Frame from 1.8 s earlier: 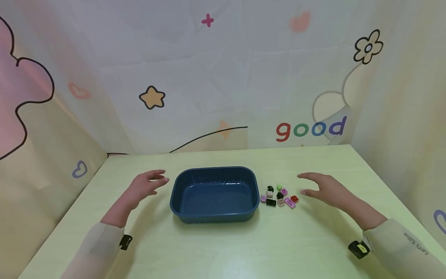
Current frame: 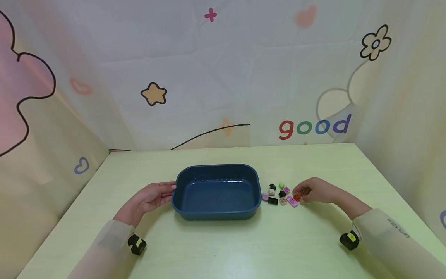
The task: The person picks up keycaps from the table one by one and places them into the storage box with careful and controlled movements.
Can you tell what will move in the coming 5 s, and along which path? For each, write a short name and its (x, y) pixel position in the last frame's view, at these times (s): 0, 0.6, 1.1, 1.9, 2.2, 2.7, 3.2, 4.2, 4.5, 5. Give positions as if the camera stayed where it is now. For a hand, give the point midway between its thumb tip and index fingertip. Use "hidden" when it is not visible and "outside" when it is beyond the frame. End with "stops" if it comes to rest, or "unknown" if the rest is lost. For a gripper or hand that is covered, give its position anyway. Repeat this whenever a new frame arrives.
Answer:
red keycap: (297, 198) (297, 197) (300, 193) (300, 167) (296, 157) (280, 145) (256, 140) (223, 142) (213, 147) (202, 157)
right hand: (295, 194) (294, 195) (297, 192) (297, 169) (294, 159) (279, 148) (257, 142) (226, 144) (217, 148) (206, 158)

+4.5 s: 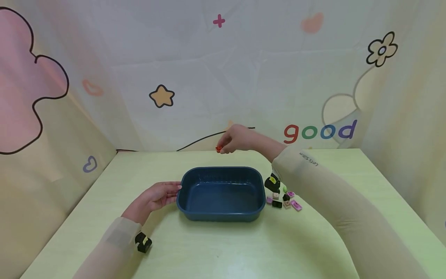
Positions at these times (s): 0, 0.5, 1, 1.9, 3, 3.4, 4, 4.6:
red keycap: (219, 149) (207, 158) (199, 169) (197, 185) (197, 193) stops
right hand: (223, 150) (212, 159) (204, 168) (201, 183) (201, 191) stops

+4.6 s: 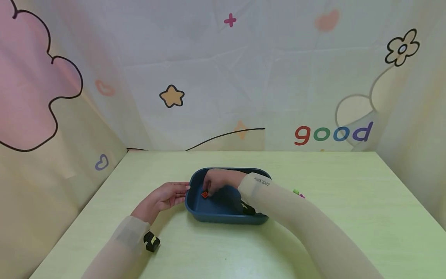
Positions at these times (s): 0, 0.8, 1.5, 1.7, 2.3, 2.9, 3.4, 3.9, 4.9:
right hand: (210, 189) (213, 174) (224, 160) (229, 159) (248, 163) (279, 175) (302, 189) (313, 200) (307, 206)

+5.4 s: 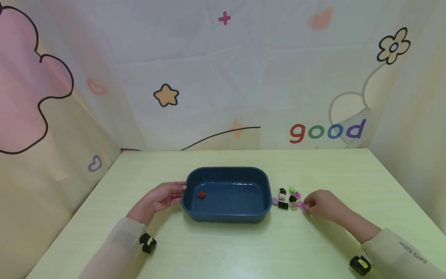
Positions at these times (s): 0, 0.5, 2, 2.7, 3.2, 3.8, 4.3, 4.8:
long pink keycap: (302, 205) (304, 205) (313, 170) (301, 152) (284, 140) (266, 126) (250, 131) (233, 137)
right hand: (301, 203) (302, 202) (311, 172) (299, 154) (284, 143) (268, 130) (253, 134) (237, 139)

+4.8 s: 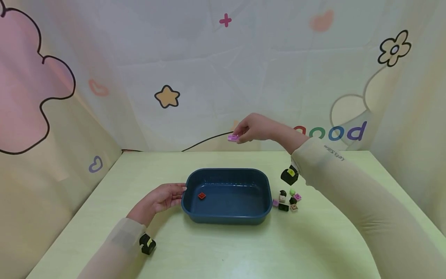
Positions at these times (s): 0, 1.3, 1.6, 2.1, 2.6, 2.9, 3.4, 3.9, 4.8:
long pink keycap: (233, 138) (211, 174) (208, 181) (206, 188) (209, 194) (211, 196) stops
right hand: (238, 140) (215, 172) (213, 178) (211, 185) (214, 190) (216, 193) (216, 194) (216, 194) (217, 189)

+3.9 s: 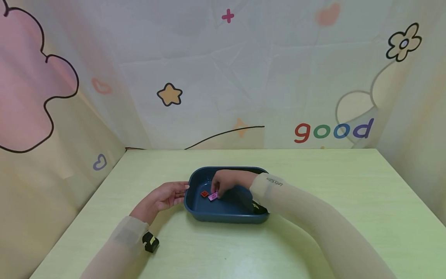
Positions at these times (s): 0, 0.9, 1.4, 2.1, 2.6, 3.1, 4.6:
right hand: (219, 192) (219, 188) (225, 176) (241, 166) (268, 169) (291, 177) (297, 192)

